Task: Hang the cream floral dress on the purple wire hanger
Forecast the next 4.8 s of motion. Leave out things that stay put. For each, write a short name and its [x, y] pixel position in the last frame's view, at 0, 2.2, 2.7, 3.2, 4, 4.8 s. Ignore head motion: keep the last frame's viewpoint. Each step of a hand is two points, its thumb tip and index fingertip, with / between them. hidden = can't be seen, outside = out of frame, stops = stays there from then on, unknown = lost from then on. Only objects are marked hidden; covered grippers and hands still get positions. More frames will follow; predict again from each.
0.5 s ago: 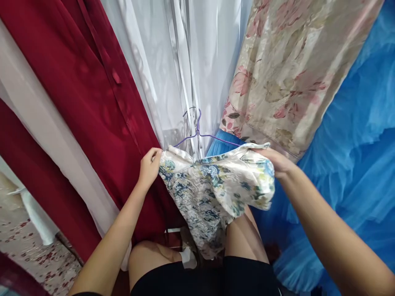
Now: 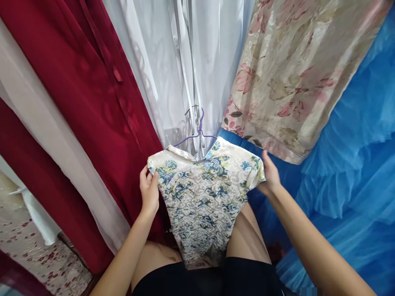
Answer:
cream floral dress: [204, 197] hidden hidden [188, 200] [184, 198] [188, 199]
purple wire hanger: [201, 146] hidden hidden [190, 146] stops
right hand: [261, 148]/[240, 161] [246, 249]/[227, 236] [240, 243]/[226, 239] [203, 210]/[204, 211] [193, 205]/[195, 212] [202, 214]/[204, 219]

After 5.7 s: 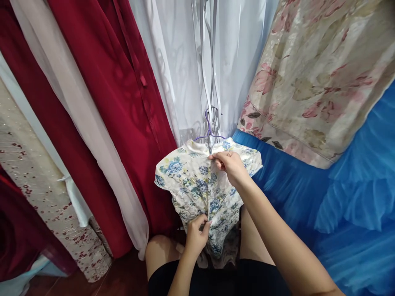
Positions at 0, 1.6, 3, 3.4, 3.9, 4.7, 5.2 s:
cream floral dress: [207, 193] [220, 192] [229, 228] [204, 194] [203, 185] [218, 191] [227, 191]
purple wire hanger: [210, 141] [210, 141] [210, 141] [210, 141] [210, 141] [222, 145] [215, 141]
left hand: [210, 222]/[208, 230] [174, 176]/[172, 178] unknown
right hand: [215, 153]/[219, 164] [225, 188]/[225, 194] [248, 201]/[239, 193] [231, 173]/[222, 167] [231, 176]/[221, 173] [255, 172]/[256, 145] [256, 154]/[249, 161]

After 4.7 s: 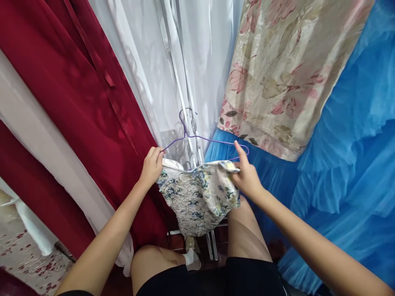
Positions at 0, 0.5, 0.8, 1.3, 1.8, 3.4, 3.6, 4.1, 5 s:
cream floral dress: [199, 194] [208, 193] [210, 193] [201, 191] [203, 181] [165, 234] [175, 217] [192, 192] [198, 198]
purple wire hanger: [194, 148] [187, 144] [188, 144] [186, 138] [183, 130] [207, 185] [208, 168] [210, 140] [193, 150]
left hand: [165, 153]/[168, 151] [149, 153]/[149, 151] [156, 163]/[154, 160] [143, 169]/[145, 163] [132, 161]/[136, 157] unknown
right hand: [233, 171]/[232, 144] [231, 153]/[226, 160] unknown

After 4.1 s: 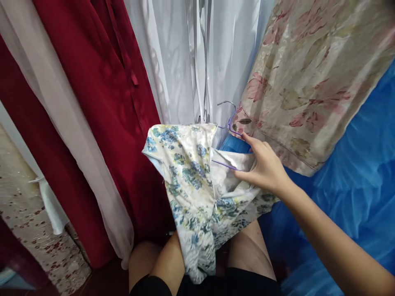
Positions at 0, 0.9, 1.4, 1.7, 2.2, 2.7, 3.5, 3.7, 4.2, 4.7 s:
cream floral dress: [201, 193] [205, 200] [206, 200] [211, 202] [210, 194] [206, 193] [213, 189] [208, 190] [206, 193] [215, 203]
purple wire hanger: [227, 144] [211, 151] stops
right hand: [234, 169]/[239, 134] [215, 215]/[216, 229] [215, 220]/[218, 231] [216, 218]/[222, 234] [223, 212]/[227, 227] [220, 152]/[219, 160] [215, 166]/[220, 174] [210, 182]/[216, 190] [203, 209]/[209, 216] [233, 207]/[231, 215]

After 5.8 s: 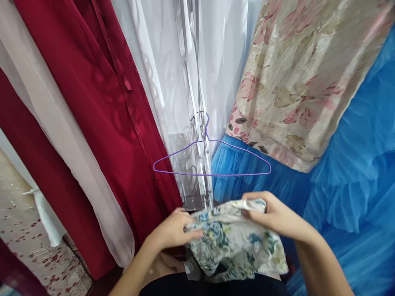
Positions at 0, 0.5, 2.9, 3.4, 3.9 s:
cream floral dress: [235, 238] [192, 210] [208, 205] [215, 190] [213, 190]
purple wire hanger: [209, 155] [209, 155] [206, 150] [209, 130] [214, 134]
left hand: [199, 238]/[192, 234] [153, 170]/[153, 169] [156, 170]/[157, 166] [161, 166]/[163, 160] [161, 162]/[163, 155]
right hand: [244, 205]/[239, 203] [216, 173]/[220, 180] [274, 162]/[259, 170] unknown

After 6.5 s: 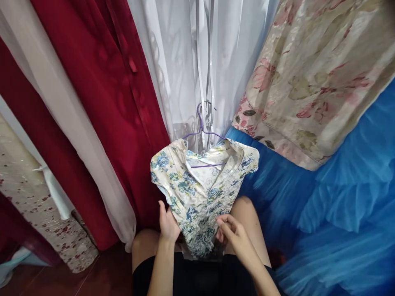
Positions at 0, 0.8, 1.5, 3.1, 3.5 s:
cream floral dress: hidden [202, 193] [202, 186] [197, 182] [212, 181]
right hand: [217, 218]/[215, 223] [217, 209]/[219, 219] [213, 150]/[212, 156] [211, 170]/[211, 178] [208, 185]/[207, 192]

